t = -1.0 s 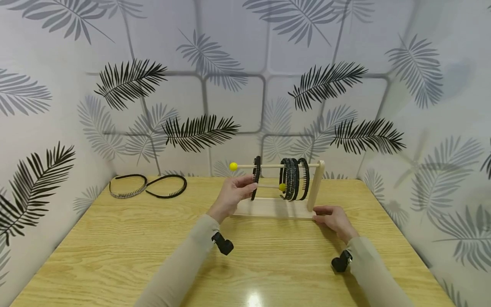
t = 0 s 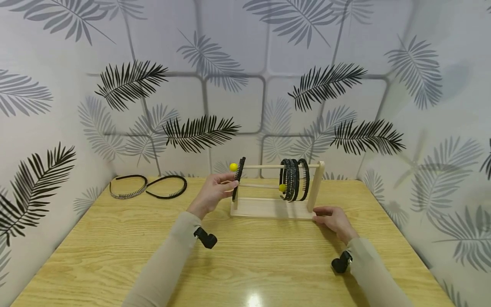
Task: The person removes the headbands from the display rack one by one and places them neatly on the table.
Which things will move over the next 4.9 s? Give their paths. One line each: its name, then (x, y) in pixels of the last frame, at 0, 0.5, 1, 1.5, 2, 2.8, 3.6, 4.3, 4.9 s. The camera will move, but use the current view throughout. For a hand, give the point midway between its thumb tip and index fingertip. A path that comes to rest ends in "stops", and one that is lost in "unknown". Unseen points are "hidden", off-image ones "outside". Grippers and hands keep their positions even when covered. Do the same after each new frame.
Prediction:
black toothed headband: (239, 178) (232, 175) (222, 169) (218, 170) (214, 178) (210, 185) (210, 186) stops
left hand: (241, 177) (235, 176) (227, 171) (223, 175) (221, 182) (220, 188) (218, 189) (215, 186) (214, 181)

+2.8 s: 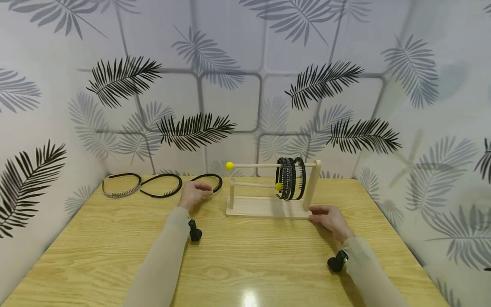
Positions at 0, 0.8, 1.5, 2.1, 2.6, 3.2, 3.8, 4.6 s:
left hand: (216, 187) (213, 188) (211, 184) (210, 180) (219, 178) (233, 177) (254, 185) (276, 186)

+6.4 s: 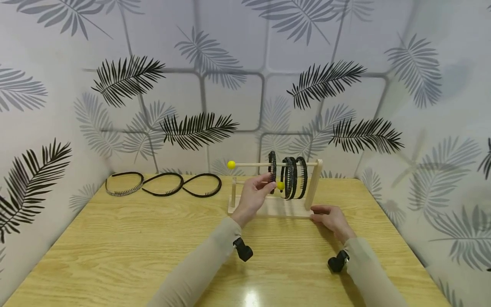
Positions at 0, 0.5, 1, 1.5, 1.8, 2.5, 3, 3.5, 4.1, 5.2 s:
black toothed headband: (272, 171) (259, 168) (247, 168) (240, 167) (235, 168) (227, 167) (211, 168) (189, 171) (171, 182) (129, 202)
left hand: (274, 176) (262, 176) (252, 173) (240, 170) (236, 168) (226, 168) (214, 172) (198, 179) (176, 189) (140, 207)

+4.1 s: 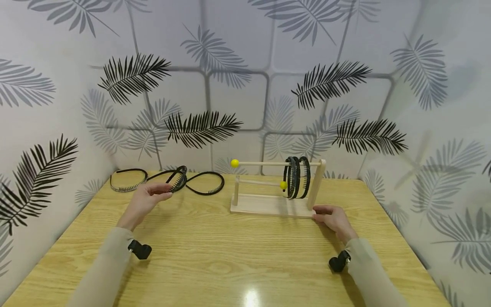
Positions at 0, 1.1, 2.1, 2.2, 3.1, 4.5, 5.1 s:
black toothed headband: (175, 180) (134, 199) (110, 206) stops
left hand: (180, 186) (144, 203) (126, 214) (125, 213) (121, 213) (128, 200) (157, 192)

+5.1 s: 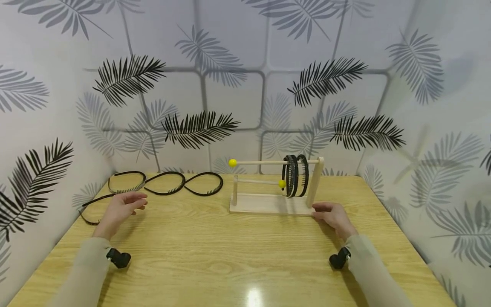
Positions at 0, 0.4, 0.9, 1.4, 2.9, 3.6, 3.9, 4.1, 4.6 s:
left hand: (155, 194) (168, 188) (176, 183) (187, 184) (235, 187) (248, 186) (255, 187) (261, 187) (275, 191)

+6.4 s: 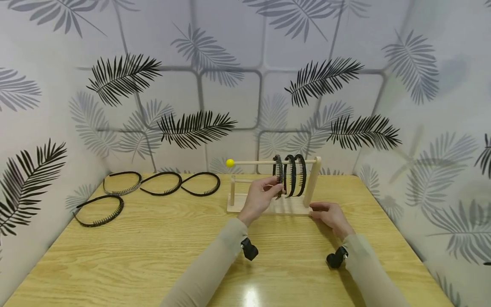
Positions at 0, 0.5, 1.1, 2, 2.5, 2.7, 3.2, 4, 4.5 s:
black toothed headband: (278, 176) (266, 177) (246, 172) (231, 169) (225, 169) (221, 169) (209, 170) (192, 186) (176, 196)
left hand: (282, 181) (270, 177) (249, 173) (232, 171) (226, 171) (224, 173) (216, 177) (201, 196) (186, 204)

